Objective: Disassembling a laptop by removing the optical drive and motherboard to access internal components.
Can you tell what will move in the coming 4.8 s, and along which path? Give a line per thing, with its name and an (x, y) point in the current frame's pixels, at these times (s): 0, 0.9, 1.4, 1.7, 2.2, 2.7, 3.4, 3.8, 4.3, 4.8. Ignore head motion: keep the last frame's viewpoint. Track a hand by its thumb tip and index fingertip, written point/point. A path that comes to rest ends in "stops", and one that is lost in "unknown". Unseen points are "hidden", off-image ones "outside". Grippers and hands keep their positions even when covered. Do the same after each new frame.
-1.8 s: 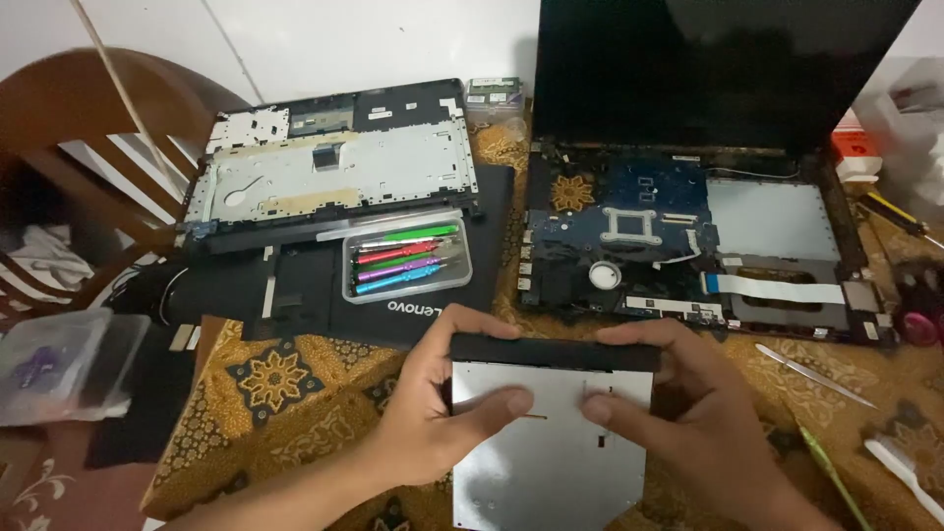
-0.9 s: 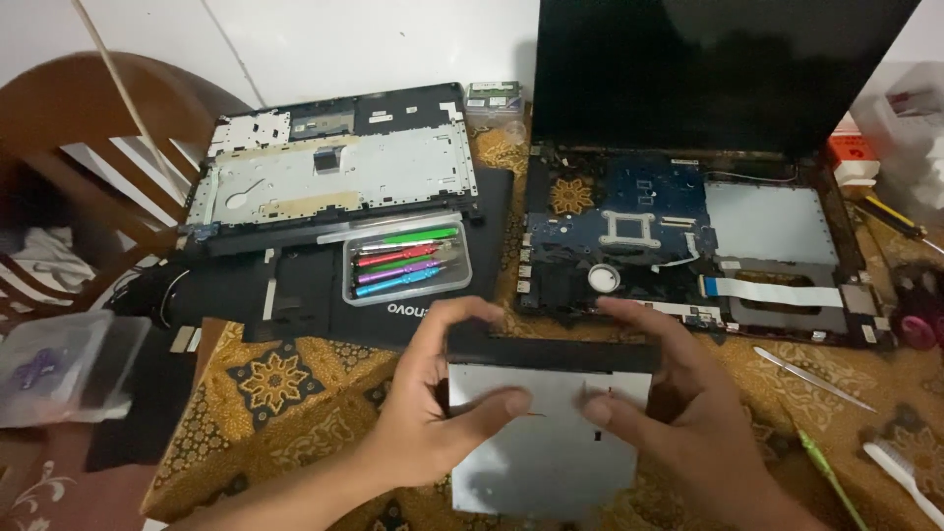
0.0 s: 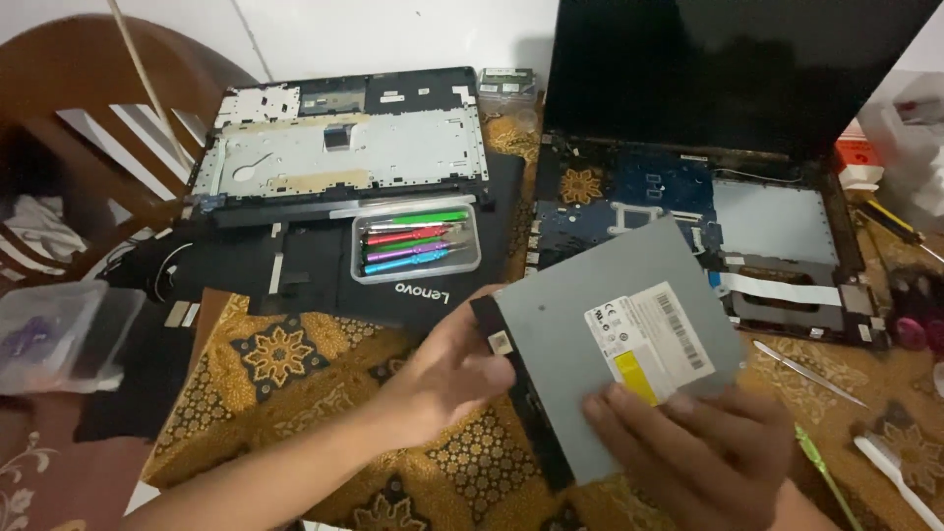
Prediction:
grey optical drive: (612, 351) (593, 353) (613, 331) (620, 326) (622, 335) (623, 337) (603, 376) (576, 351) (573, 348) (568, 340)
left hand: (516, 370)/(547, 309) (525, 320)/(548, 336) (512, 320)/(535, 297) (524, 332)/(538, 323) (515, 332)/(535, 324) (518, 334)/(534, 331) (534, 360)/(544, 310) (520, 346)/(515, 304) (521, 351)/(515, 302) (507, 344)/(505, 304)
right hand: (597, 418)/(593, 411) (634, 325)/(631, 294) (660, 309)/(656, 289) (668, 308)/(662, 282) (667, 311)/(662, 282) (667, 312)/(662, 285) (678, 364)/(655, 311) (667, 367)/(670, 344) (663, 358)/(672, 344) (683, 382)/(691, 375)

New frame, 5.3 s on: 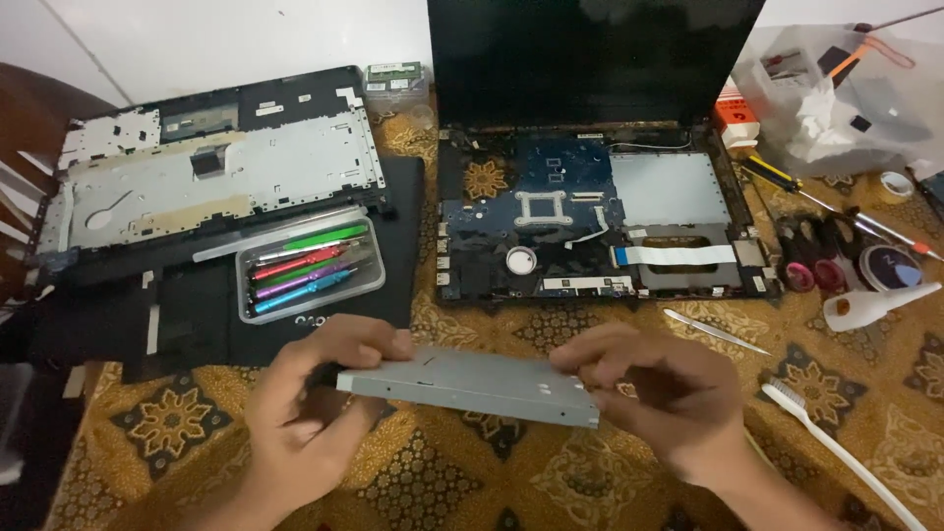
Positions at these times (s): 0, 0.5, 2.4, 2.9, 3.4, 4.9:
grey optical drive: (465, 386) (545, 402) hidden hidden hidden hidden
lime green screwdriver: (741, 437) (741, 437) (741, 437) (741, 437) (741, 437) (622, 241)
left hand: (384, 385)/(370, 357) (447, 472)/(416, 342) outside outside (275, 457)/(245, 486) (492, 425)/(506, 388)
right hand: (591, 399)/(593, 374) (665, 430)/(666, 404) unknown

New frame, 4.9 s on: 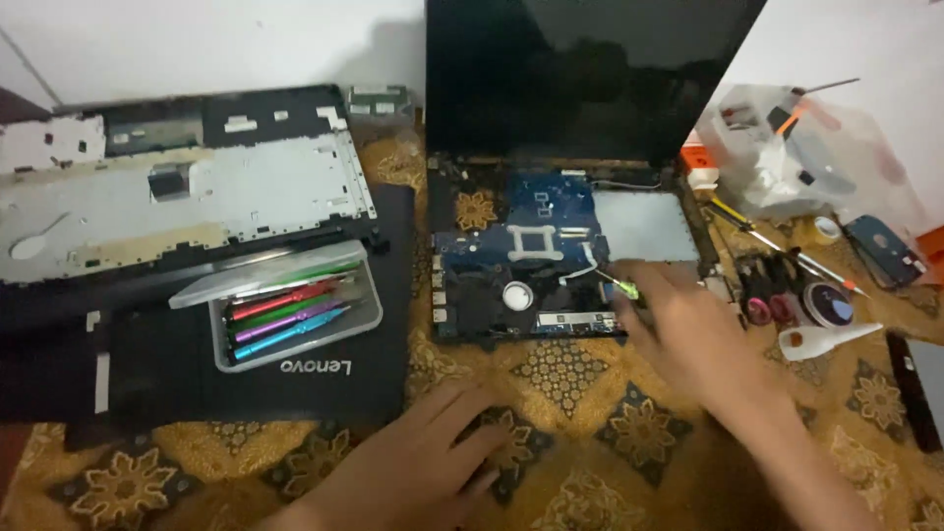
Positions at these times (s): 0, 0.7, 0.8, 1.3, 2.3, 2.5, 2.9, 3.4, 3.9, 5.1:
lime green screwdriver: (624, 288) (617, 330) (618, 331) (716, 297) (837, 468) (853, 451) (825, 442) (824, 442) (826, 442) (927, 378)
white toothbrush: (809, 445) (809, 445) (809, 445) (809, 445) (809, 445) (809, 445) (809, 445) (841, 445) (854, 453) (892, 378)
left hand: (500, 475)/(513, 435) (498, 466)/(508, 430) (500, 455)/(507, 432) (481, 475)/(497, 437) (489, 484)/(508, 448) (491, 484)/(511, 452) (495, 486)/(514, 458) (491, 480)/(511, 452) (486, 484)/(509, 450) (484, 474)/(496, 446)
right hand: (623, 310)/(616, 277) (619, 340)/(593, 281) (621, 339)/(593, 282) (677, 280)/(676, 269) (786, 458)/(782, 422) (808, 441)/(801, 412) (804, 428)/(790, 392) (798, 439)/(796, 406) (790, 433)/(794, 412) (888, 381)/(899, 401)

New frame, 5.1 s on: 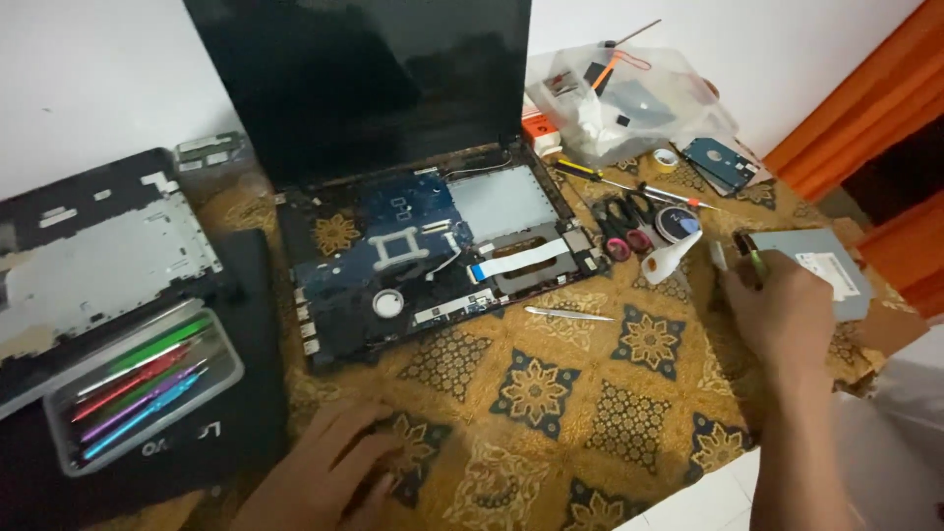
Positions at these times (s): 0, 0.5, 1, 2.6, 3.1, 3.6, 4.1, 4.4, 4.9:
lime green screwdriver: (754, 258) (618, 326) (771, 344) (694, 139) (692, 150) (662, 217) (629, 244) (636, 244) (638, 237)
white toothbrush: (723, 267) (752, 278) stops
metal tweezers: (569, 314) (563, 316) (719, 312) hidden hidden hidden hidden hidden hidden
white glue bottle: (668, 260) (668, 260) (668, 260) (666, 154) (666, 158) stops
right hand: (734, 270)/(748, 284) (606, 324)/(595, 313) (751, 342)/(754, 332) (657, 164)/(687, 137) (651, 174)/(684, 145) (630, 249)/(626, 232) (616, 260)/(613, 234) (625, 258)/(618, 231) (611, 251)/(623, 234)

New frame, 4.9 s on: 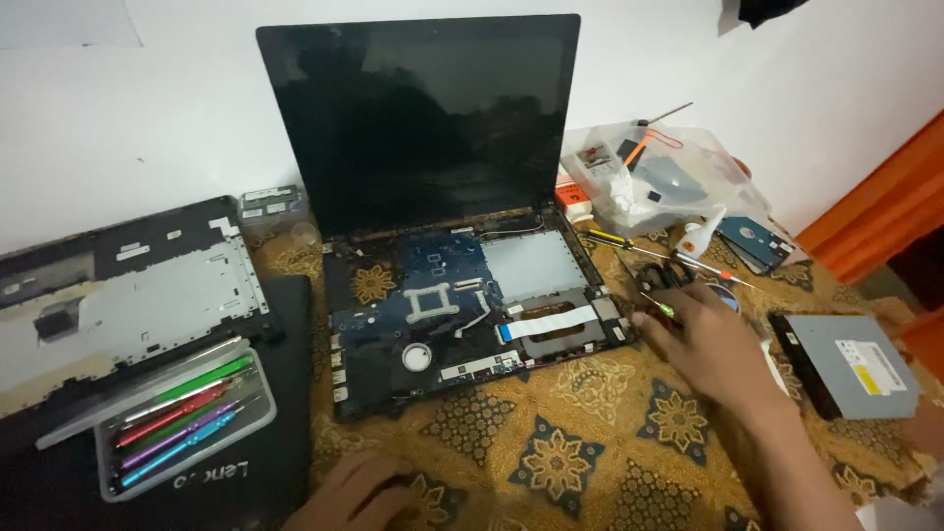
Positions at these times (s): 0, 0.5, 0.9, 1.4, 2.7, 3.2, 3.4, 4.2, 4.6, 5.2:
lime green screwdriver: (664, 308) (655, 312) (648, 315) (659, 309) (682, 377) (620, 222) (555, 190) (579, 171) (568, 183) (533, 174)
left hand: outside/(422, 493) (311, 182)/(283, 152) (291, 95)/(283, 110) (273, 103)/(288, 123) (279, 120)/(262, 124) (287, 170)/(273, 143) (326, 271)/(328, 274) (376, 336)/(372, 310) (381, 332)/(382, 300) (376, 372)/(378, 325)
right hand: (635, 320)/(648, 302) (621, 326)/(627, 307) (632, 326)/(626, 317) (651, 322)/(638, 317) (665, 341)/(658, 358) (621, 239)/(613, 212) (583, 201)/(560, 188) (571, 177)/(584, 195) (579, 156)/(583, 171) (523, 173)/(536, 149)

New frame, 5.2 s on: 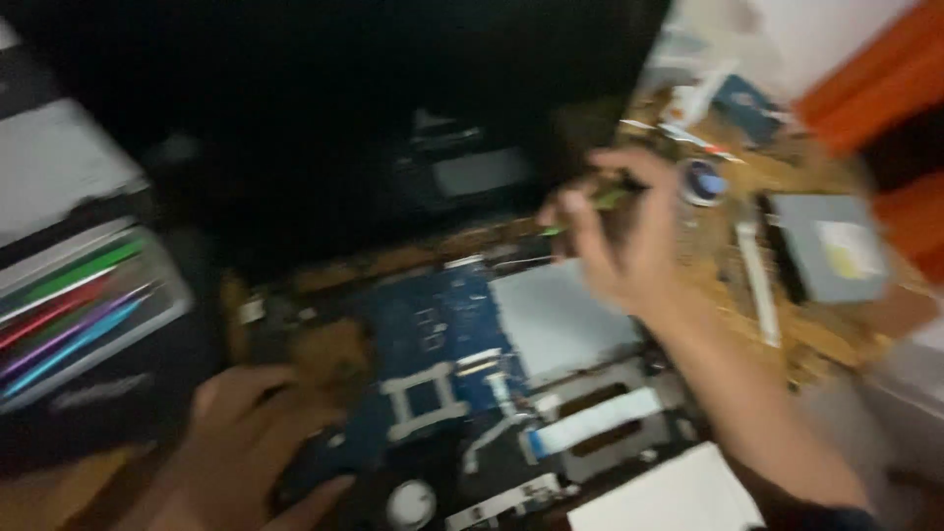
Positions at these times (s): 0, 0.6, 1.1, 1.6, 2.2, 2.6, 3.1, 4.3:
lime green screwdriver: (587, 211) (589, 225) hidden hidden (519, 226) (536, 206) (586, 176) (755, 379)
left hand: (340, 492)/(338, 418) (317, 482)/(303, 454) (294, 494)/(291, 471) (287, 504)/(279, 483) (353, 497)/(351, 465) (348, 477)/(346, 451) (344, 497)/(334, 442) (500, 445)/(513, 450)
right hand: (567, 203)/(597, 169) (561, 238)/(587, 252) unknown

